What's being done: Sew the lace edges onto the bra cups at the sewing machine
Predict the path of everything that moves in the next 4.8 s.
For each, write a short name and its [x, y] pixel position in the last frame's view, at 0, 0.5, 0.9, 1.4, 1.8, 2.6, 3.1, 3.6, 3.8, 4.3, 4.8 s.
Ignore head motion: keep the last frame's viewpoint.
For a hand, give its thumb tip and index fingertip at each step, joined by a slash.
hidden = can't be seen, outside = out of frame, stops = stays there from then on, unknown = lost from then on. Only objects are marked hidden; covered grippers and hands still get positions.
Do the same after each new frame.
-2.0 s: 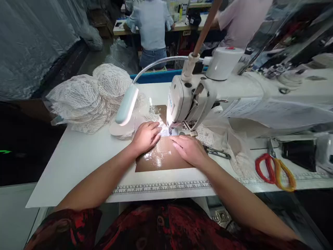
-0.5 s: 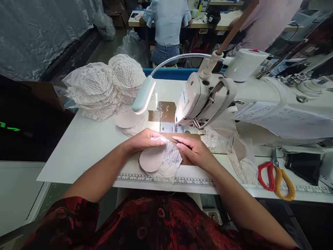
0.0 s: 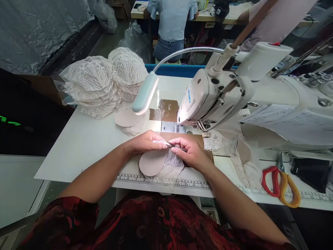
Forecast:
lace-covered bra cup: [161, 163] [162, 166] [160, 169] [159, 173] [166, 173] [165, 174] [167, 175] [167, 175] [167, 178] [161, 172] [189, 179]
lace-covered bra cup: [130, 119] [130, 119] [130, 119] [130, 119] [130, 119] [130, 119] [130, 119] [130, 119] [130, 119] [143, 126] [150, 150]
small black thread snips: [176, 146] [175, 146] [172, 148] [172, 149] [176, 148] [179, 148] [176, 152] [175, 152] [174, 150] [164, 168] [181, 141]
left hand: [169, 148]/[168, 151] [168, 150]/[168, 152] [170, 154]/[155, 153] [165, 157]/[168, 155] [159, 152]/[169, 143] [169, 150]/[168, 150] [170, 155]/[169, 157] [171, 156]/[165, 160] [171, 155]/[169, 158] [149, 124]/[147, 113] [156, 135]/[149, 139]
right hand: [172, 149]/[167, 144] [172, 149]/[168, 146] [168, 150]/[165, 149] [167, 152]/[165, 146] [166, 151]/[168, 149] [175, 147]/[171, 144] [170, 154]/[167, 151] [170, 154]/[167, 152] [170, 151]/[168, 151] [169, 168]/[161, 169] [172, 146]/[169, 135]

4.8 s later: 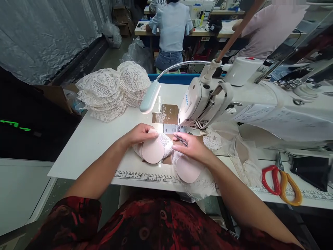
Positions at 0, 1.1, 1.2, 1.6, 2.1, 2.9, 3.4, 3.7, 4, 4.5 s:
lace-covered bra cup: [189, 171] [192, 178] stops
lace-covered bra cup: [153, 149] [154, 159] [154, 158] [154, 159] [155, 157] [158, 154] [159, 155] [160, 157] [159, 160] [153, 160]
small black thread snips: [182, 140] [181, 142] [179, 145] [175, 144] [175, 149] [175, 138] [171, 142] [171, 144] [169, 145] [178, 146]
left hand: [159, 135]/[153, 139] [169, 146]/[169, 147] [169, 146]/[168, 149] [171, 148]/[166, 151] [154, 147]/[158, 142] [168, 144]/[165, 146] [170, 144]/[165, 148] [171, 148]/[159, 149] [172, 151]/[159, 151] [157, 124]/[165, 137]
right hand: [174, 145]/[171, 136] [178, 143]/[172, 141] [175, 146]/[170, 143] [171, 145]/[170, 147] [170, 149]/[172, 155] [175, 139]/[169, 134] [170, 144]/[167, 143] [171, 146]/[169, 145] [167, 146]/[167, 147] [170, 148]/[174, 146]

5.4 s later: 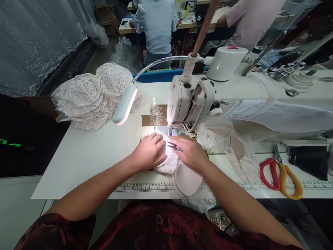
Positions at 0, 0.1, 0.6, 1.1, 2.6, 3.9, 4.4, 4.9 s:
lace-covered bra cup: [163, 156] [164, 155] [165, 156] [165, 157] [164, 161] [162, 148] [161, 144] [159, 138]
left hand: [166, 155]/[166, 143] [166, 154]/[166, 142] [168, 153]/[168, 139] [168, 154]/[169, 138] [167, 157]/[171, 139] [166, 153]/[170, 141] [161, 147]/[169, 140] [163, 146]/[171, 143]
right hand: [176, 149]/[170, 145] [176, 150]/[169, 144] [176, 151]/[180, 153] [176, 149]/[175, 149] [177, 149]/[171, 141] stops

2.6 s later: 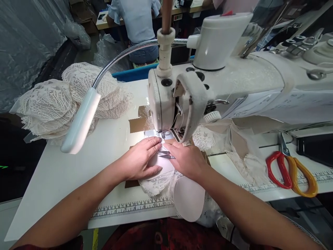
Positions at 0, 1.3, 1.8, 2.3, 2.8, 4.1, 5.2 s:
lace-covered bra cup: [190, 199] [190, 199] [190, 199] [190, 199] [190, 199] [158, 188] [77, 82]
lace-covered bra cup: [158, 174] [155, 157] [154, 153] [152, 147] [150, 141] [133, 156] [65, 119]
small black thread snips: [167, 155] [168, 155] [168, 153] [169, 156] [169, 155] [173, 169] [101, 121]
left hand: [161, 167]/[163, 144] [159, 163]/[163, 147] [153, 157]/[161, 146] [155, 155]/[164, 149] [155, 151]/[162, 144] [116, 159]/[122, 149] [55, 115]/[41, 96]
right hand: [172, 154]/[165, 146] [173, 153]/[165, 146] [173, 151]/[164, 144] [174, 154]/[165, 146] [175, 153]/[164, 145] [166, 170]/[164, 170] [105, 121]/[92, 111]

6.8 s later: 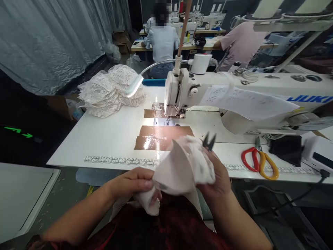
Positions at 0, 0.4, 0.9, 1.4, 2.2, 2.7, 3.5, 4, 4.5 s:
small black thread snips: [209, 143] [170, 142] [142, 147] [156, 144] [188, 140] stops
lace-covered bra cup: [150, 197] [120, 162] [106, 170] [122, 170] [145, 156] [151, 159] [141, 175] [141, 175] [150, 151]
lace-covered bra cup: [183, 164] [153, 133] [115, 127] stops
left hand: [154, 185]/[157, 199] [125, 143]/[129, 140] [124, 153]/[130, 146] [126, 151]/[130, 133] [143, 151]/[143, 156] [141, 146]/[143, 145] [136, 171]/[144, 164] [147, 175]/[153, 147] [148, 147]/[145, 158]
right hand: [197, 142]/[188, 148] [162, 132]/[159, 136] [130, 152]/[127, 147] [145, 146]/[143, 143] [151, 153]/[149, 138] [156, 148]/[153, 149] [153, 172]/[151, 172] [146, 176]/[148, 173] [160, 145]/[157, 149]

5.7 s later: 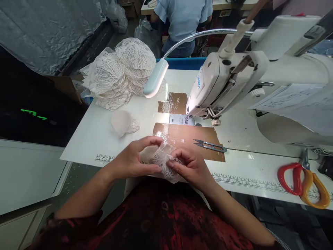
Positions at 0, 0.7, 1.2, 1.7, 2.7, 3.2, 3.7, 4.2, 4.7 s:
lace-covered bra cup: [163, 162] [166, 163] [168, 166] [172, 161] [173, 129] [172, 124] [171, 121] [170, 113] [170, 149]
left hand: [158, 169]/[162, 141] [165, 158]/[166, 158] [168, 154]/[164, 163] [179, 155]/[174, 158] [189, 139]/[183, 145] [184, 127]/[186, 125] [182, 125]/[187, 121] [176, 121]/[178, 120] [148, 127]/[170, 138]
right hand: [168, 161]/[172, 164] [169, 153]/[172, 159] [172, 153]/[171, 152] [178, 150]/[181, 156] [193, 139]/[187, 139] [194, 134]/[185, 127] [193, 134]/[184, 127] [193, 133]/[185, 127] [183, 149]/[176, 144]

